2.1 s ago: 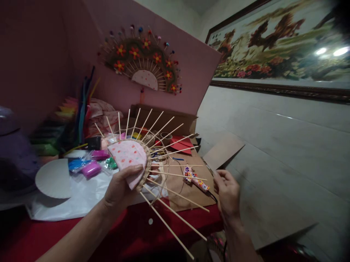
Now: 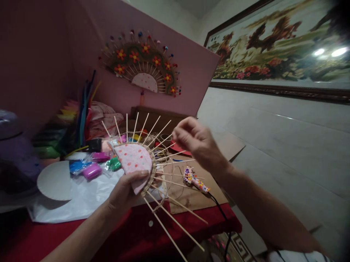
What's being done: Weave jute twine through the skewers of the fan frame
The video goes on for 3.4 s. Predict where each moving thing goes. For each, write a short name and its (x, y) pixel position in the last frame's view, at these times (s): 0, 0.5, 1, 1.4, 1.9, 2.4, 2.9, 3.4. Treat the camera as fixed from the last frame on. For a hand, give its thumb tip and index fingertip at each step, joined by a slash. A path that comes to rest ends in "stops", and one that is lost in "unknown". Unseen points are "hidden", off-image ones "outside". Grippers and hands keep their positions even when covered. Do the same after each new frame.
pink fan frame with wooden skewers: (146, 165) (144, 163) (142, 163) (141, 162) (137, 161) (135, 159) stops
jute twine strand: (166, 149) (181, 149) (179, 156) (171, 167) (177, 167) (184, 167) (177, 166) (181, 176)
left hand: (149, 174)/(156, 171) (145, 171)/(150, 163) (143, 170)/(148, 160) (142, 170)/(147, 160) (137, 168)/(143, 158) (135, 166)/(140, 156) (133, 163)/(138, 152) (139, 163)/(142, 157)
right hand: (177, 130)/(178, 134) (318, 100)/(318, 102) (203, 147)/(201, 150) (175, 170)/(174, 173) (185, 161)/(187, 165) (224, 157)/(224, 163) (209, 163)/(208, 169) (223, 180)/(220, 190)

